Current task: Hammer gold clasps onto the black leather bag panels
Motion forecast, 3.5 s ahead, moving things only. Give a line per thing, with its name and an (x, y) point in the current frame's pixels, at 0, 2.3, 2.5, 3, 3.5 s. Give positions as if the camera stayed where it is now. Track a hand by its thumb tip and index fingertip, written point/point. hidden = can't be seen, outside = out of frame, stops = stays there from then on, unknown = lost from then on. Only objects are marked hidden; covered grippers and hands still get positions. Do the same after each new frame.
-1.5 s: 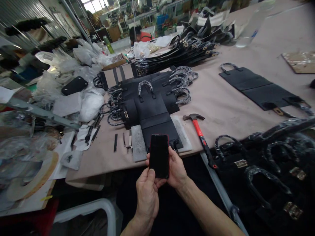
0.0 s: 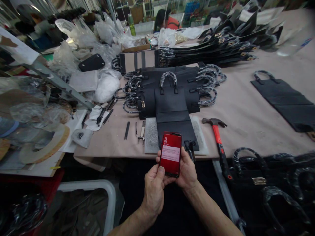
red-cased smartphone: (170, 155) (76, 106) (76, 105) (74, 106) hidden
left hand: (164, 164)/(169, 161) (86, 108)/(87, 111) (86, 112)/(86, 112) (137, 130)/(137, 132) (143, 133)/(141, 134)
right hand: (180, 146)/(164, 148) (154, 138)/(155, 131) (154, 138)/(155, 131) (158, 135)/(155, 130) (198, 145)/(195, 134)

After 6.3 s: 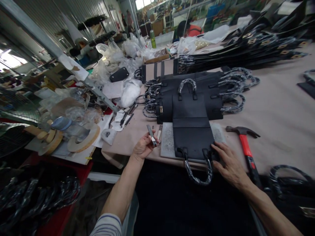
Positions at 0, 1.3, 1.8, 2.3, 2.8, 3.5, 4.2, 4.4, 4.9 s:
red-handled claw hammer: (247, 150) (247, 150) (247, 150) (247, 150) (247, 150) (248, 149) (263, 135) (229, 143) (224, 149)
flat dark metal punch: (152, 136) (183, 139) (184, 141) (187, 141) (191, 140) (193, 142) (195, 143) stops
left hand: (154, 136)/(155, 132) (188, 144)/(187, 140) (190, 145)/(189, 142) (191, 145)/(191, 143) (194, 145)/(195, 142) (196, 148)/(198, 144) stops
right hand: (214, 158)/(211, 145) (216, 160)/(212, 145) (216, 160)/(212, 144) (216, 160)/(213, 144) (217, 161)/(213, 143) (243, 160)/(248, 155) (261, 149)/(259, 157) (246, 160)/(252, 167) (239, 165)/(244, 170)

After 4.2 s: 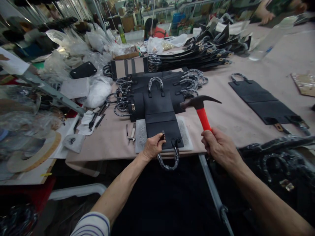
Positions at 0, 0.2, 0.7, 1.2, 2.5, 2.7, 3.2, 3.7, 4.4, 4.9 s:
red-handled claw hammer: (205, 122) (184, 132) (182, 137) (193, 128) (197, 132) (199, 136) stops
right hand: (202, 132)/(203, 139) (193, 143)/(198, 148) (191, 147)/(194, 151) (197, 141)/(201, 149) (196, 136)/(197, 134) (174, 145)/(173, 134) (172, 146)/(172, 136) stops

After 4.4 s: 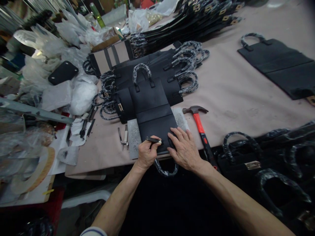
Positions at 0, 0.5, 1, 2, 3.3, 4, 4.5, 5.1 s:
red-handled claw hammer: (201, 129) (201, 129) (200, 129) (183, 140) (200, 132) (206, 133) stops
flat dark metal punch: (154, 140) (158, 139) (158, 137) (158, 141) (159, 141) (158, 140) (115, 137) (105, 139)
left hand: (158, 142)/(160, 140) (161, 142)/(163, 139) (161, 141)/(163, 138) (161, 142)/(163, 138) (162, 144)/(164, 140) (160, 139)/(161, 138) (123, 137)/(124, 135) (111, 141)/(109, 142)
right hand: (169, 147)/(168, 134) (168, 148)/(167, 135) (198, 138)/(202, 133) (192, 158)/(203, 165) (205, 150)/(216, 158) (170, 148)/(168, 134) (170, 147)/(167, 134) (165, 147)/(163, 134)

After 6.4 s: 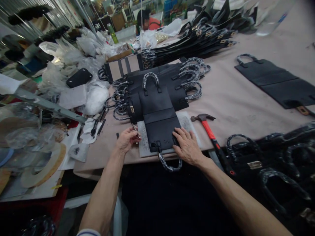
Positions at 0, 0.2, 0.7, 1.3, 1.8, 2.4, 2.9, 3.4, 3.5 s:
red-handled claw hammer: (211, 136) (211, 136) (211, 136) (211, 136) (211, 136) (210, 133) (212, 134) (209, 116) (216, 124)
thin round metal punch: (135, 130) (157, 133) (162, 132) (164, 135) (164, 135) (165, 138) stops
left hand: (139, 132)/(138, 131) (160, 133)/(158, 134) (165, 134)/(159, 132) (167, 135)/(165, 135) (166, 135)/(165, 136) (167, 139)/(169, 140) stops
right hand: (176, 145)/(173, 134) (175, 145)/(173, 133) (176, 145)/(173, 133) (175, 145)/(173, 133) (176, 145)/(174, 133) (210, 135)/(213, 130) (206, 132)/(208, 136) (199, 138)/(203, 143) (202, 140)/(206, 146)

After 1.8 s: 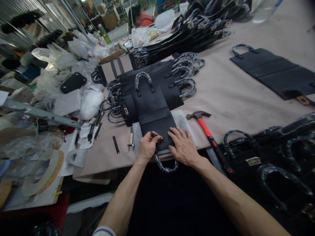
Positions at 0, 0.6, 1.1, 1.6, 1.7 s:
red-handled claw hammer: (208, 132) (206, 130) (206, 132) (198, 116) (205, 124)
left hand: (160, 136)/(159, 136) (161, 140)/(163, 141) stops
right hand: (171, 145)/(168, 133) (205, 133)/(208, 127) (199, 131)/(201, 135) (186, 141)/(192, 145) (188, 143)/(194, 148)

